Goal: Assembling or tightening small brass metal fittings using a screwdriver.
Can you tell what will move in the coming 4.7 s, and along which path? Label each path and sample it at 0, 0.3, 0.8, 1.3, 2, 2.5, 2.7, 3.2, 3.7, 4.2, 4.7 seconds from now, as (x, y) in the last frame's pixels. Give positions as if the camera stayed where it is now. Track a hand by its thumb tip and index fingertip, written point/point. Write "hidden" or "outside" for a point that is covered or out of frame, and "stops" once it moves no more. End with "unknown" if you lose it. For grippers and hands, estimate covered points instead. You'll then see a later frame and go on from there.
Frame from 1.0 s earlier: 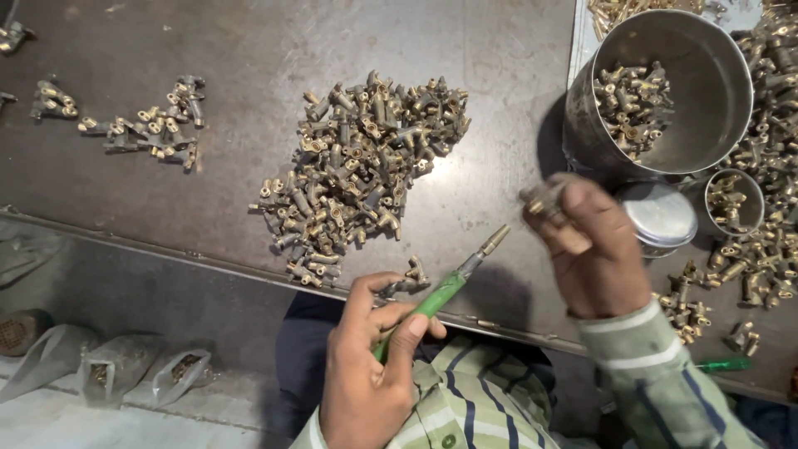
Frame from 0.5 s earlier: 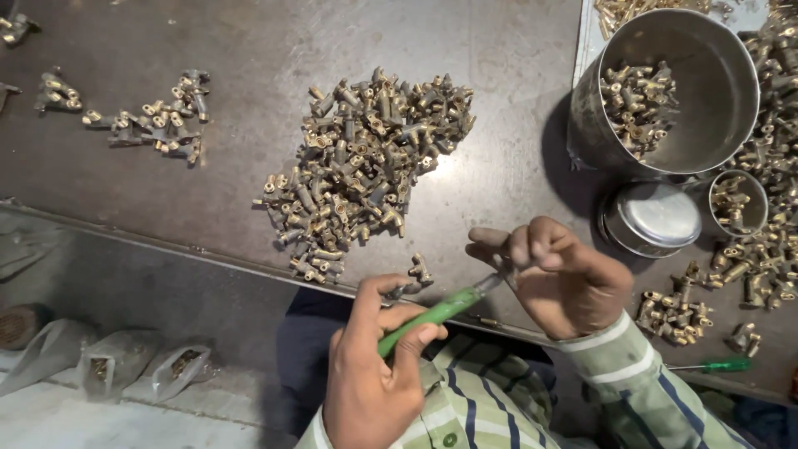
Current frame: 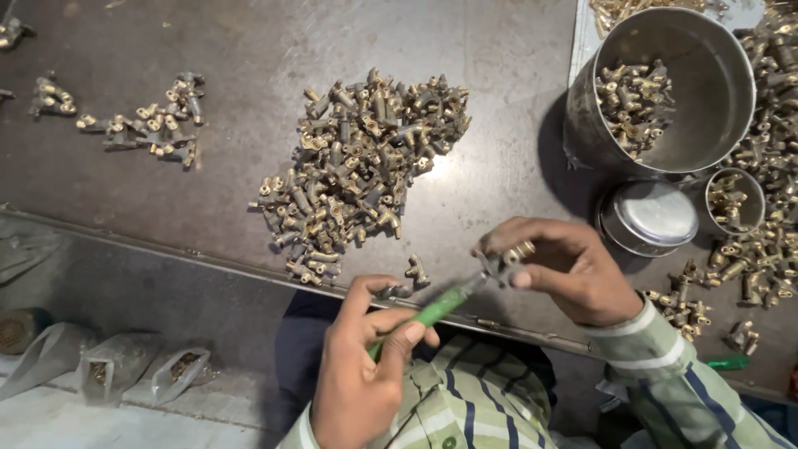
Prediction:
green-handled screwdriver with brass tip: (439, 307) (436, 304) (445, 295) (445, 292) (399, 293) (363, 303) (409, 297) (406, 288) (332, 342) (412, 307) (527, 298)
small brass valve fitting: (506, 261) (493, 257) (558, 204) (516, 246) (581, 260) stops
small brass valve fitting: (416, 271) (416, 271) (416, 271) (416, 271) (416, 271) (431, 259) (454, 248) (448, 252) (360, 299) hidden hidden
left hand: (414, 324)/(405, 289) (411, 321)/(402, 284) (419, 317)/(404, 279) (420, 323)/(405, 287) (383, 311)/(364, 271) (350, 323)/(329, 289) (393, 321)/(373, 284) (403, 317)/(409, 279) (321, 359)/(306, 336) (390, 320)/(386, 284) (438, 317)/(417, 241)
right hand: (514, 279)/(498, 249) (511, 258)/(497, 241) (589, 202)/(567, 187) (535, 254)/(522, 232) (586, 250)/(596, 234) (456, 264)/(451, 254) (478, 260)/(470, 254) (459, 276)/(461, 265) (427, 277)/(416, 265) (502, 214)/(482, 198) (516, 267)/(495, 249)

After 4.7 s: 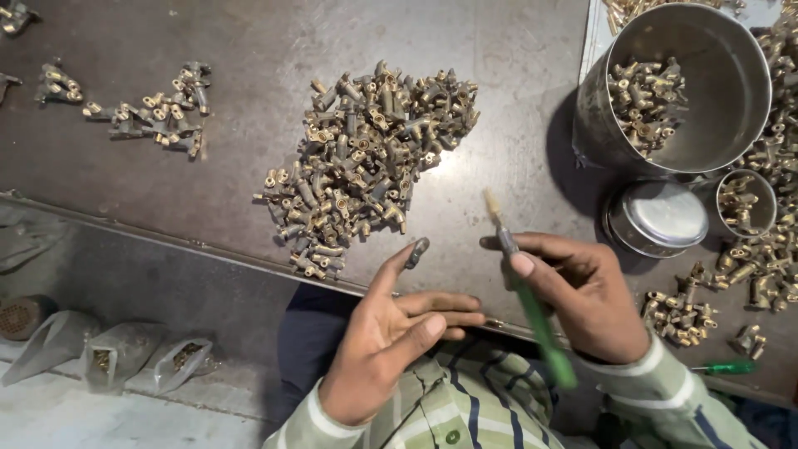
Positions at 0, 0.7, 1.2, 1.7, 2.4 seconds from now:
green-handled screwdriver with brass tip: (530, 297) (540, 343) (531, 340) (473, 277) (442, 278)
small brass valve fitting: hidden (543, 300) (537, 297) (508, 264) (521, 233)
left hand: (439, 315)/(420, 237) (435, 315)/(444, 243) (436, 312)/(446, 238) (464, 334)/(417, 249) (413, 296)/(402, 257)
right hand: (520, 265)/(498, 247) (505, 306)/(480, 274) (494, 306)/(473, 267) (462, 265)/(465, 247) (533, 235)/(507, 205)

